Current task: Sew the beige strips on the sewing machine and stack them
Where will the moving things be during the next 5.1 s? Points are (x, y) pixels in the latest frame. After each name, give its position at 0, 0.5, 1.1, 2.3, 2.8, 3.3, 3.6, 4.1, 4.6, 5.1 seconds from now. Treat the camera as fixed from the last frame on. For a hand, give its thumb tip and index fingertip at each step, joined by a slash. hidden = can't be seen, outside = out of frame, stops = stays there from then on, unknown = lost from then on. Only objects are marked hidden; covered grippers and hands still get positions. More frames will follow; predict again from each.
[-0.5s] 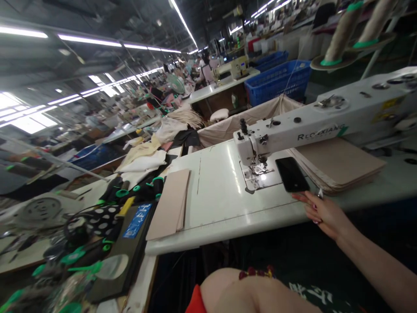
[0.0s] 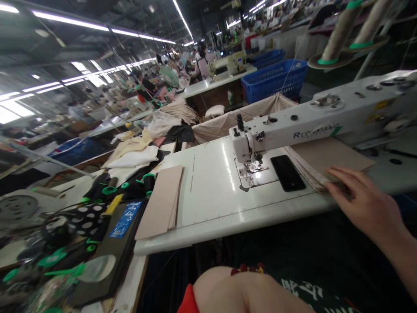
beige fabric strip: (331, 156) (328, 156) (294, 202) (244, 217) (244, 213) (244, 207) (243, 205) (238, 192) (235, 180) (232, 170)
small thread snips: (339, 187) (344, 176) hidden hidden hidden hidden hidden hidden hidden hidden
right hand: (331, 187)/(330, 170) (337, 177)/(340, 176) (305, 269)/(299, 266) (257, 184)/(248, 175) stops

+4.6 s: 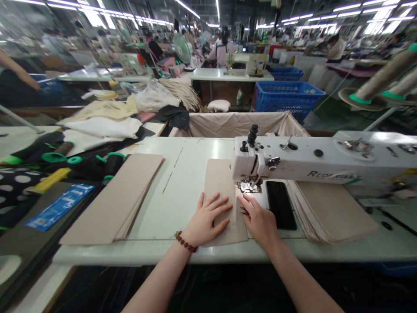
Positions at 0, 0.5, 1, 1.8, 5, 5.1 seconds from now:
beige fabric strip: (223, 199) (223, 185) (221, 174) (220, 166) (193, 247) (192, 240)
left hand: (227, 221)/(233, 206) (227, 222)/(234, 205) (230, 219)/(235, 199) (232, 206)/(234, 186) (186, 298)/(200, 260) (202, 290)/(210, 250)

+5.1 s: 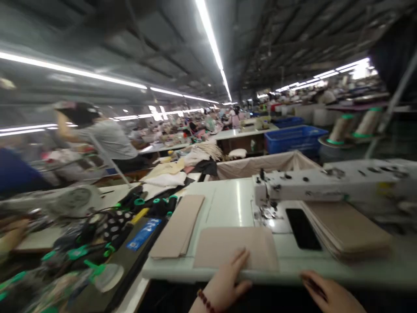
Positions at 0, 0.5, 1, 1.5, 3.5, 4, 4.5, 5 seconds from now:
beige fabric strip: (235, 248) (242, 241) (243, 241) (243, 240) (183, 221) stops
beige fabric strip: (345, 225) (345, 225) (345, 225) (345, 225) (345, 225) (346, 223) (283, 269) (249, 272)
small thread snips: hidden (307, 293) (293, 277) (289, 277) hidden (360, 242) (304, 234) (267, 228)
left hand: (247, 289)/(249, 256) (276, 275)/(276, 262) (280, 271)/(281, 269) (279, 270)/(280, 273) (198, 226)/(191, 214) (244, 231)/(244, 222) (275, 248)/(267, 229) (253, 254)/(255, 233)
right hand: (309, 289)/(304, 284) (307, 299)/(309, 302) (295, 283)/(299, 290) (292, 283)/(294, 290) unknown

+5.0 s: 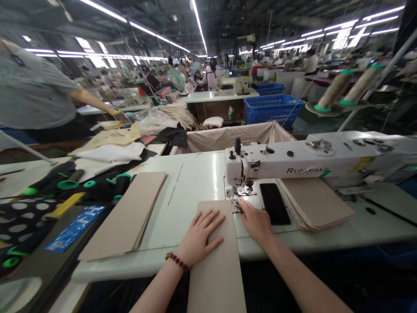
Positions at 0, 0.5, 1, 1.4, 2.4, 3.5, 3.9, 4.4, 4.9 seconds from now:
beige fabric strip: (215, 259) (227, 256) (228, 256) (225, 237) (225, 226) (222, 193) (221, 183) (220, 175) (220, 174)
left hand: (220, 240)/(224, 218) (231, 226)/(233, 203) unknown

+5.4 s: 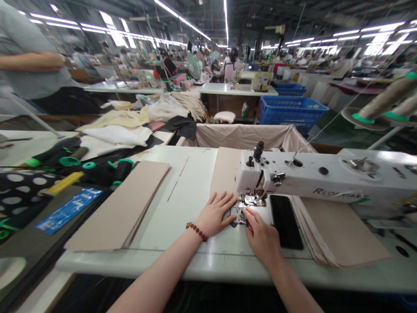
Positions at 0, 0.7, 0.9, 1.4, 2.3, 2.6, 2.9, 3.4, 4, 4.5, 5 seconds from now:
beige fabric strip: (226, 176) (225, 176) (214, 197) (202, 247) (208, 248) (209, 248) (211, 242) (139, 194) (123, 205) stops
beige fabric strip: (343, 229) (343, 229) (343, 229) (343, 229) (343, 229) (343, 229) (343, 229) (343, 229) (339, 234) outside (221, 281)
small thread snips: (244, 221) (245, 221) (246, 222) (287, 286) (275, 295) (272, 289) (285, 287) (317, 293) (379, 304) (254, 287) (246, 220)
right hand: (250, 225)/(244, 210) (251, 226)/(245, 211) (251, 227)/(244, 213) (280, 284)/(282, 295) (279, 307)/(279, 309) (276, 296)/(277, 307) (282, 294)/(285, 299) unknown

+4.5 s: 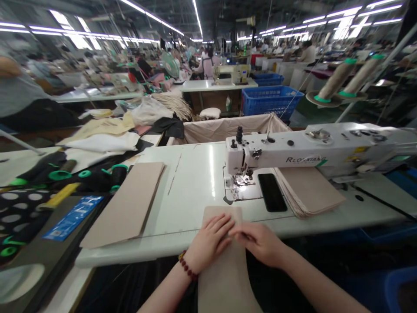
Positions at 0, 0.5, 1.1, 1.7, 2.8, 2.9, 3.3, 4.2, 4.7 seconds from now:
beige fabric strip: (225, 265) (223, 247) (226, 229) (227, 228) (224, 210) (223, 206) (222, 195) (219, 176) (218, 166)
small thread snips: (246, 236) (239, 197) stops
left hand: (229, 239)/(236, 221) (226, 215)/(230, 199) (231, 206)/(235, 193) (230, 205)/(234, 192) (227, 201)/(231, 192) (227, 201)/(231, 192) (227, 201)/(231, 192) (228, 201)/(231, 192) (229, 197)/(230, 184)
right hand: (238, 237)/(230, 235) (242, 200)/(236, 189) stops

